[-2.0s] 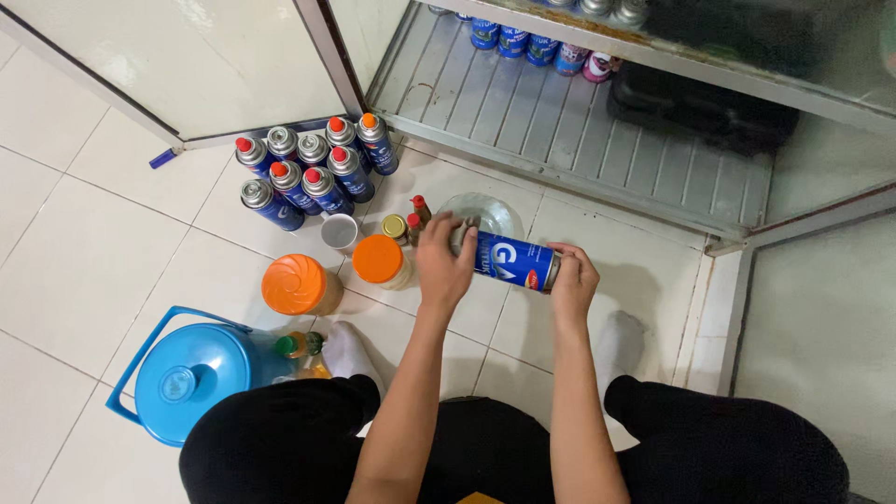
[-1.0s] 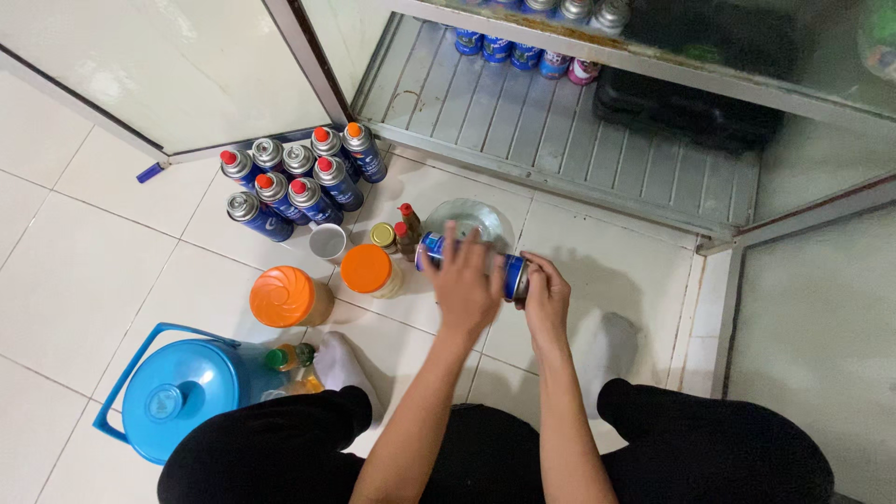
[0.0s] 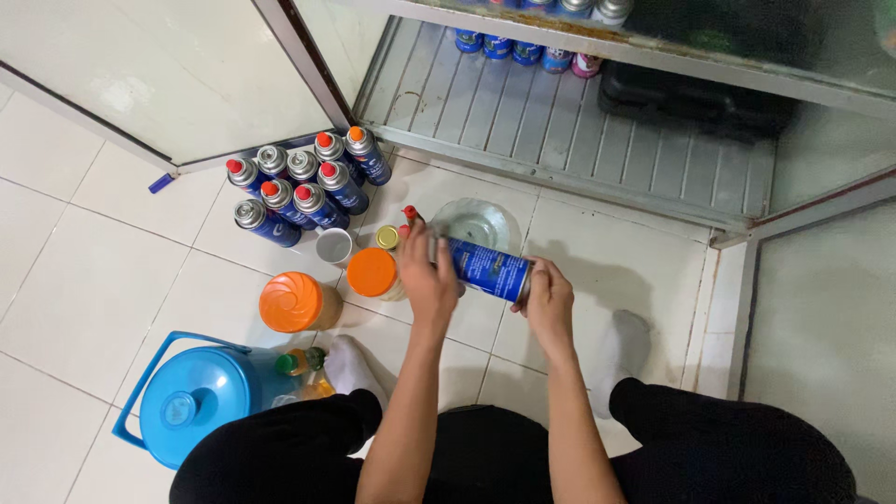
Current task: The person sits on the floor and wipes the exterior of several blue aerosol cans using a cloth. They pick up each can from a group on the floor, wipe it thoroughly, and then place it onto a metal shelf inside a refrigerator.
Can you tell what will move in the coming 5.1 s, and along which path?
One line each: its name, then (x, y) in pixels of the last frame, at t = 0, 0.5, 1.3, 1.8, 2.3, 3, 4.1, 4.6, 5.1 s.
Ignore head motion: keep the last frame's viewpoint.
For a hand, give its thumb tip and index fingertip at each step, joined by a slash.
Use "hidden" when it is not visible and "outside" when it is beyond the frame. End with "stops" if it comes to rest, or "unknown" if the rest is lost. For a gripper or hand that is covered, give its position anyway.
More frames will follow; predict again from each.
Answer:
blue gas can with red cap: (486, 269) (486, 260) (490, 261) (481, 268) (495, 246) (493, 262) (473, 257) (481, 266) (474, 258)
gray-brown cloth: (440, 255) (490, 240) (460, 246) (454, 240) (503, 226) (496, 256) (438, 275) (438, 261) (491, 251)
left hand: (441, 237)/(430, 224) (503, 256)/(498, 239) (440, 230)/(441, 230) (447, 240)/(427, 235) (475, 261)/(483, 228) (505, 255)/(499, 237) (401, 230)/(415, 233) (429, 239)/(423, 222) (497, 259)/(498, 241)
right hand: (540, 262)/(518, 261) (552, 271)/(536, 253) (541, 269)/(531, 251) (531, 271)/(516, 258) (554, 266)/(538, 248) (555, 266)/(539, 256) (528, 243)/(505, 229) (537, 246)/(514, 253) (541, 254)/(525, 248)

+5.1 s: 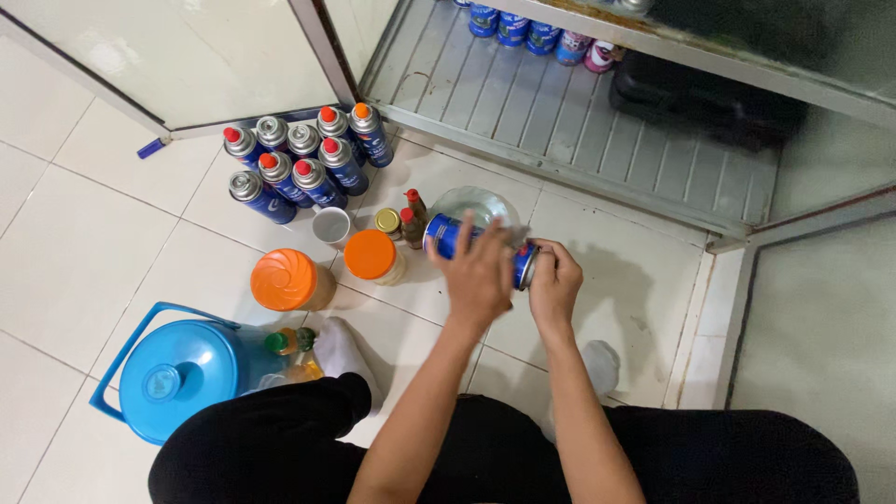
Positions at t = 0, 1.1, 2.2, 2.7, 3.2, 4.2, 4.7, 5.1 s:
blue gas can with red cap: (482, 251) (484, 261) (486, 262) (481, 254) (488, 262) (478, 263) (498, 266) (488, 267)
gray-brown cloth: (501, 244) (440, 265) (439, 255) (474, 245) (455, 254) (521, 257) (448, 250) (445, 266)
left hand: (507, 252)/(509, 234) (430, 233)/(430, 226) (434, 241)/(434, 226) (480, 249)/(478, 229) (451, 239)/(452, 228) (520, 264)/(520, 246) (452, 232)/(448, 222) (433, 230)/(431, 217)
right hand: (549, 251)/(533, 244) (539, 247)/(528, 245) (535, 249)/(520, 245) (539, 249)/(523, 249) (534, 252)/(525, 246) (539, 254)/(530, 251) (554, 250)/(536, 254) (541, 254)/(518, 257)

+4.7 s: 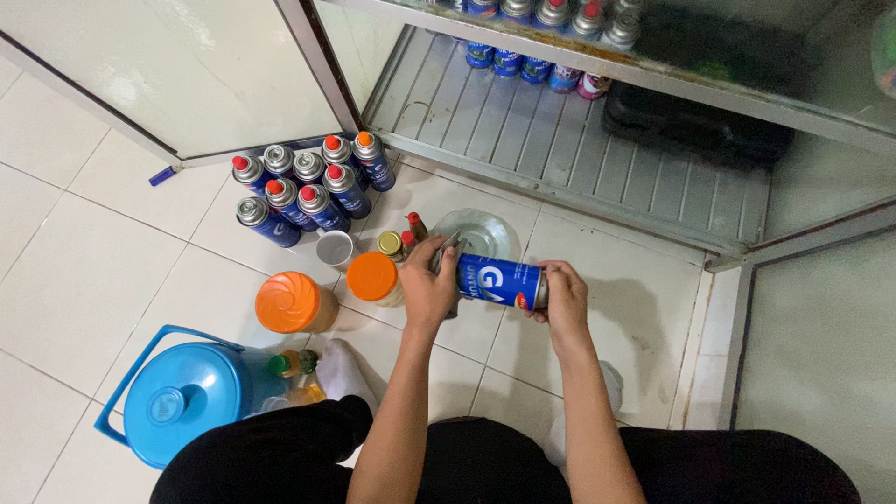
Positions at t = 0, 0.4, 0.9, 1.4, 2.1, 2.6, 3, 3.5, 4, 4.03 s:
blue gas can with red cap: (496, 281) (486, 282) (479, 272) (492, 280) (474, 282) (495, 278) (493, 262) (521, 275) (506, 292) (509, 291)
gray-brown cloth: (447, 266) (444, 282) (509, 268) (451, 282) (512, 274) (461, 291) (474, 300) (503, 326) (488, 319) (491, 319)
left hand: (450, 248)/(446, 239) (432, 247)/(429, 233) (513, 272)/(514, 258) (435, 246)/(442, 251) (510, 272)/(513, 263) (451, 250)/(445, 240) (433, 247)/(444, 241) (484, 259)/(500, 265) (476, 251)/(491, 253) (479, 252)/(492, 254)
right hand: (551, 265)/(534, 270) (539, 269)/(516, 272) (545, 276)/(527, 272) (550, 265)/(529, 269) (538, 271)/(528, 271) (553, 264)/(531, 268) (516, 284)/(521, 254) (513, 285)/(525, 247) (493, 295)/(505, 259) (495, 292)/(507, 258)

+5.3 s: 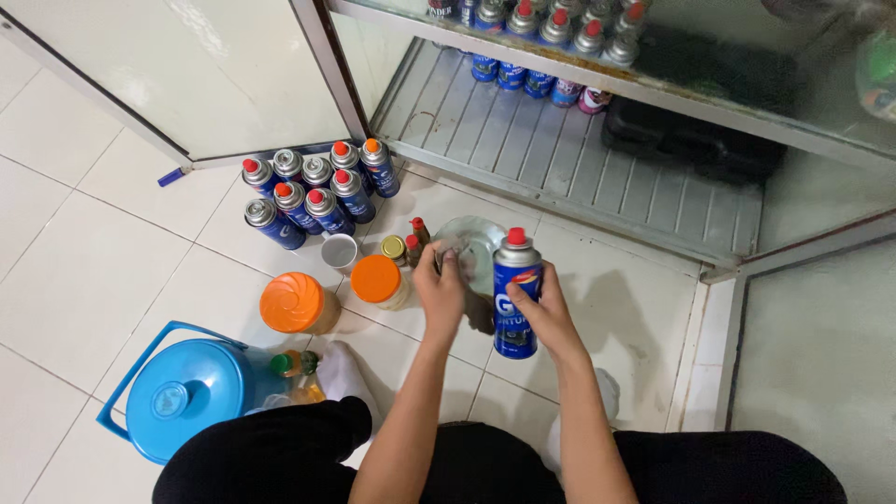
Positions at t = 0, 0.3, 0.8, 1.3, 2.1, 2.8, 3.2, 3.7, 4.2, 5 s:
blue gas can with red cap: (517, 298) (503, 269) (470, 238) (483, 202) (465, 106) (449, 61) (457, 55) (459, 45) stops
gray-brown cloth: (472, 291) (447, 321) (442, 324) (437, 287) (444, 154) (434, 131) (434, 133) (438, 128) (445, 123) (401, 165)
left hand: (456, 252)/(462, 245) (489, 287)/(479, 256) (483, 277)/(472, 238) (493, 238)/(472, 203) (471, 125)/(452, 104) (456, 87)/(437, 61) (462, 86)/(440, 66) (461, 81)/(440, 59) (451, 94)/(437, 77) (402, 119)/(402, 118)
right hand: (511, 284)/(522, 262) (504, 244)/(512, 234) (481, 266)/(487, 235) (493, 238)/(492, 192) (468, 139)/(478, 116) (456, 97)/(465, 83) (456, 97)/(470, 80) (454, 93)/(470, 73) (460, 101)/(474, 83) (423, 140)/(426, 124)

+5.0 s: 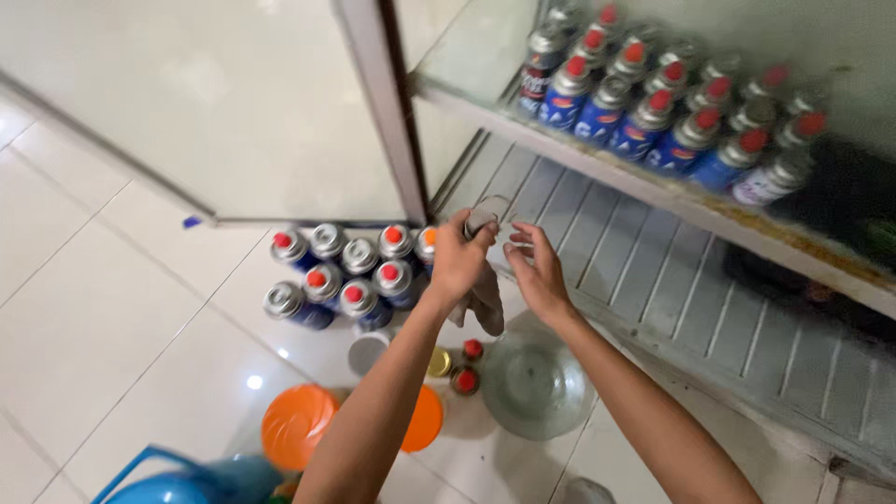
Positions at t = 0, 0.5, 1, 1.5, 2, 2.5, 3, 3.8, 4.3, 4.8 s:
gray-brown cloth: (480, 280) (372, 347) (383, 357) (377, 354) (414, 360) (530, 390) (656, 491) outside (578, 480) (551, 447)
blue gas can with red cap: (398, 284) (398, 284) (398, 284) (406, 305) (455, 310) (575, 368) (573, 441) (600, 473) (630, 483) (596, 484)
left hand: (492, 227)/(491, 223) (371, 291)/(368, 289) (381, 309)/(376, 301) (376, 309)/(376, 303) (393, 317)/(400, 303) (530, 378)/(517, 330) outside/(656, 484) outside/(670, 487) (585, 460)/(576, 430) (548, 449)/(537, 428)
right hand: (509, 247)/(514, 225) (426, 304)/(421, 271) (400, 311)/(384, 272) (408, 310)/(398, 284) (465, 309)/(463, 277) (641, 369)/(641, 357) (680, 468)/(667, 464) outside/(690, 481) (723, 492)/(690, 489) (680, 503)/(651, 488)

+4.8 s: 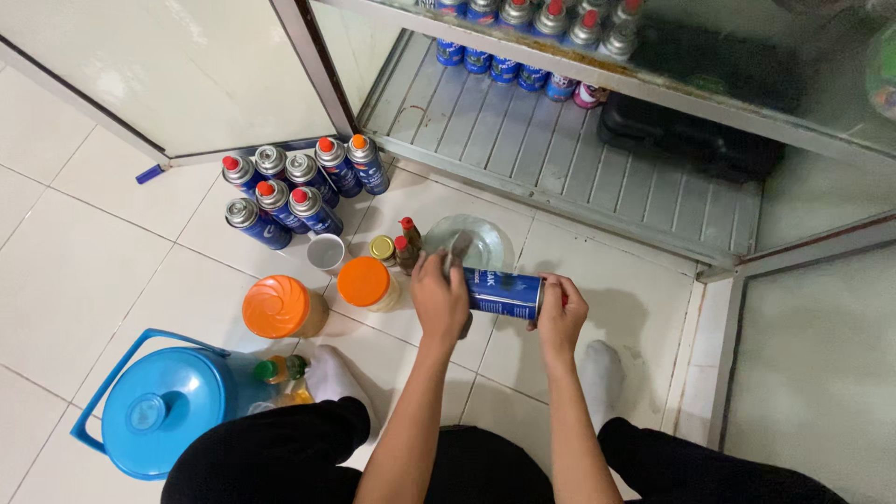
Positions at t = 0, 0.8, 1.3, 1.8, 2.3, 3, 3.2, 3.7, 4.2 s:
gray-brown cloth: (458, 266) (476, 259) (457, 255) (515, 275) (444, 284) (518, 280) (496, 271) (506, 274) (438, 275)
blue gas can with red cap: (501, 293) (486, 287) (492, 288) (464, 292) (488, 288) (466, 285) (477, 290) (464, 288) (482, 294)
left hand: (454, 265)/(447, 257) (477, 274)/(469, 252) (455, 268)/(447, 255) (503, 289)/(498, 270) (445, 264)/(440, 252) (521, 296)/(512, 274) (498, 288)/(488, 279) (506, 290)/(496, 278) (435, 262)/(432, 266)
right hand: (553, 280)/(535, 278) (539, 274)/(528, 282) (544, 271)/(530, 285) (527, 283)/(516, 281) (551, 276)/(531, 272) (538, 287)/(525, 286) (542, 290)/(526, 278) (529, 284)/(518, 280) (536, 284)/(521, 277)

